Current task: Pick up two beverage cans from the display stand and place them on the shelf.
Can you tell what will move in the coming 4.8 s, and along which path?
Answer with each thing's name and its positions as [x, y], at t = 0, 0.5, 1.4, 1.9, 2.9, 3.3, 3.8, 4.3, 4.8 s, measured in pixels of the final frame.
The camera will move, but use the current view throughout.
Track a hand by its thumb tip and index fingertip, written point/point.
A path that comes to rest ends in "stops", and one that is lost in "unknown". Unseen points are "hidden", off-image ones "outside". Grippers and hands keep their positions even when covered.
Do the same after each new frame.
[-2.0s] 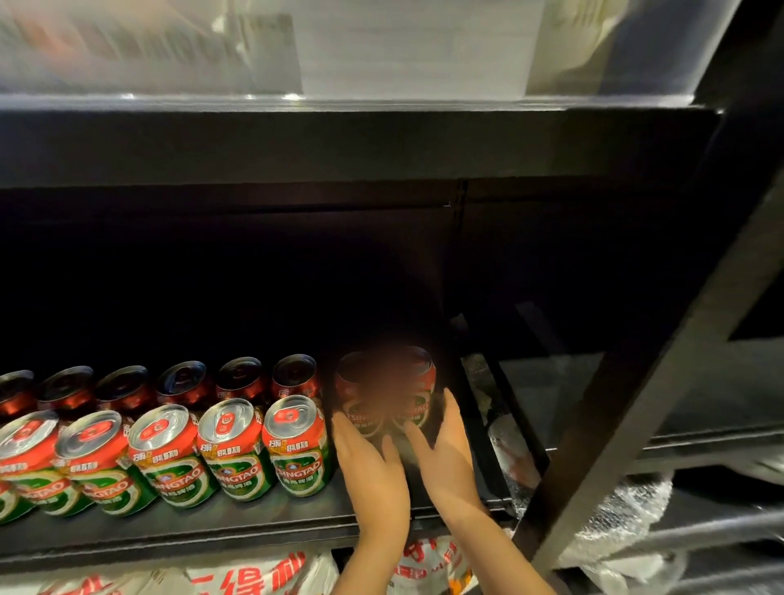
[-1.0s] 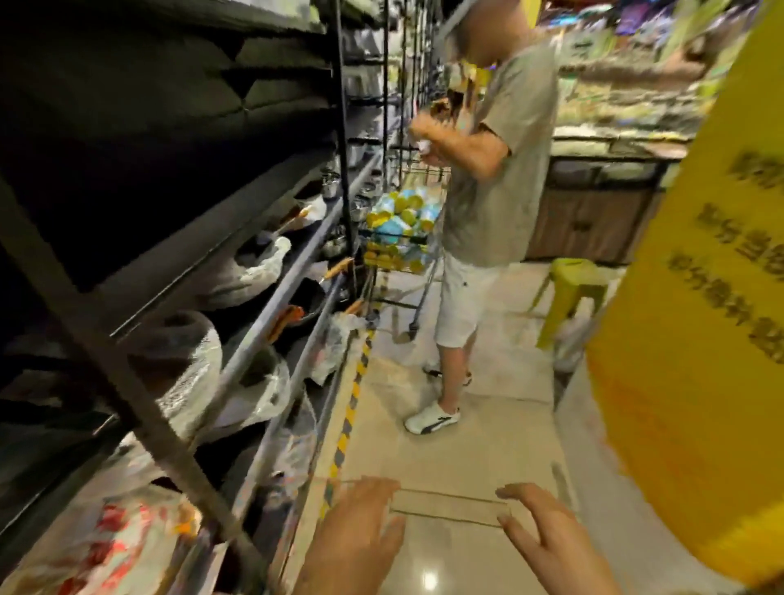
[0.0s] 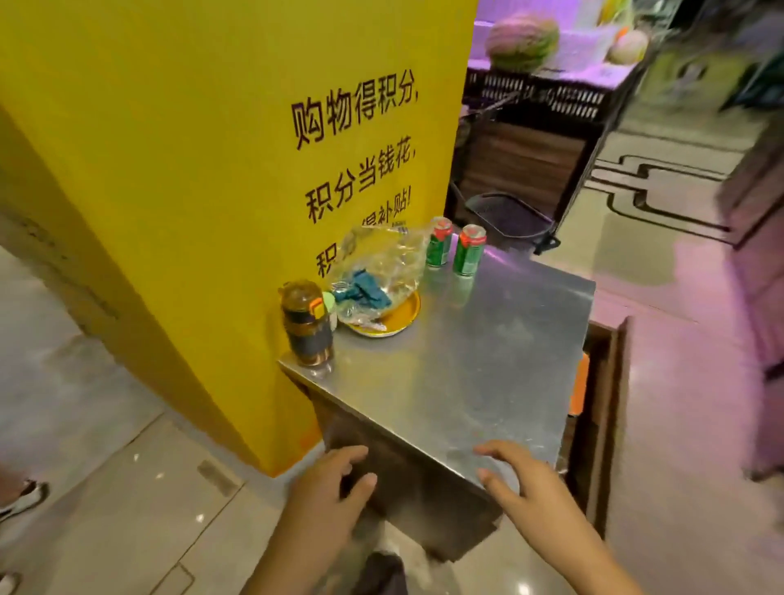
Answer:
green and red Tsingtao beer can: [439, 243] [439, 243] [439, 237] [457, 243] outside hidden hidden hidden hidden
green and red Tsingtao beer can: [469, 250] [469, 250] [470, 244] [497, 259] [354, 440] outside hidden hidden hidden
left hand: [372, 471]/[371, 443] [438, 307]/[438, 299] [451, 247]/[426, 227] [475, 250]/[453, 235] [293, 555]/[203, 569] unknown
right hand: [474, 466]/[466, 447] [481, 317]/[479, 309] [456, 255]/[473, 235] [484, 268]/[500, 249] [373, 490]/[321, 416] outside unknown

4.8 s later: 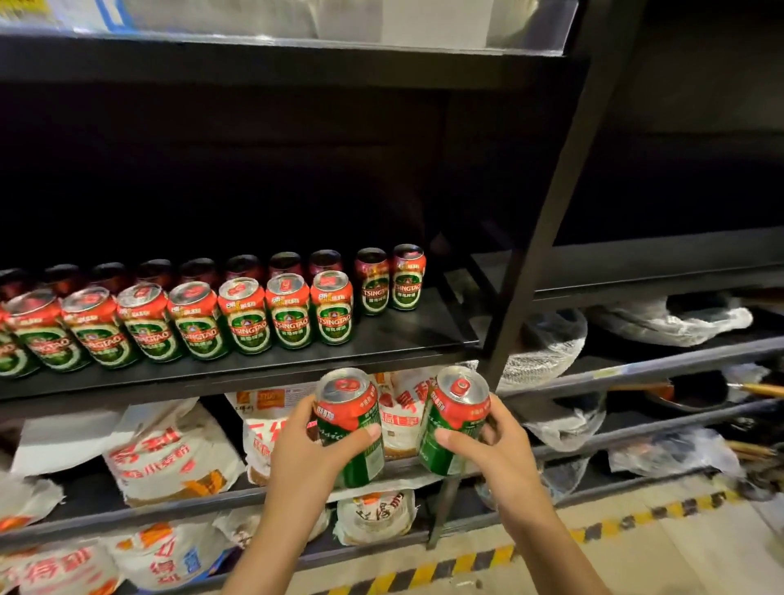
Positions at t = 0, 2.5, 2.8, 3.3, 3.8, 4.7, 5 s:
green and red Tsingtao beer can: [350, 426] [389, 311] stops
green and red Tsingtao beer can: [454, 420] [429, 295] stops
left hand: [380, 430]/[350, 395] [408, 329]/[375, 304] [405, 330]/[374, 304] [404, 327]/[372, 301] [408, 325]/[374, 300] stops
right hand: [434, 440]/[452, 394] [408, 308]/[430, 265] [406, 329]/[433, 285] [408, 328]/[427, 292] stops

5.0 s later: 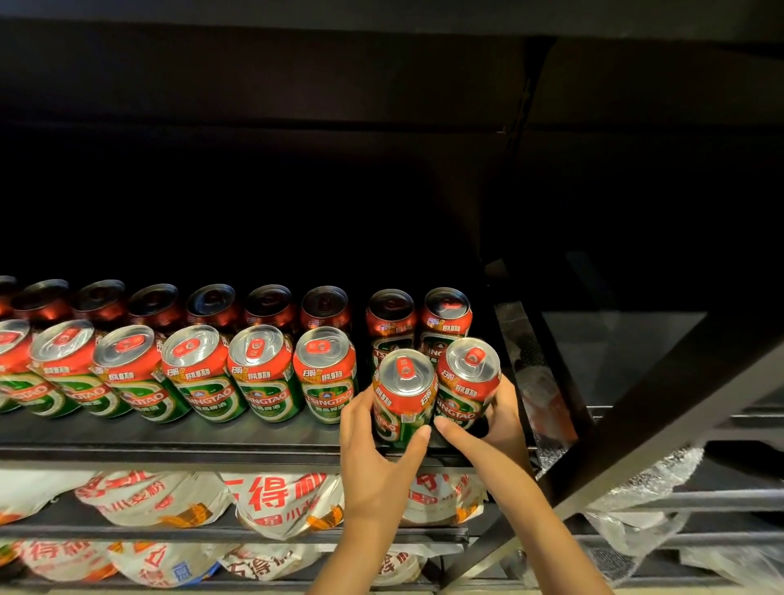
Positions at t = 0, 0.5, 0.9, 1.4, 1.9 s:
green and red Tsingtao beer can: [403, 396] [401, 389] [399, 386] [396, 380] [393, 376]
left hand: [432, 429]/[389, 382] [430, 418]/[382, 382] [420, 419]/[376, 384] [417, 410]/[369, 383] [416, 407]/[371, 382]

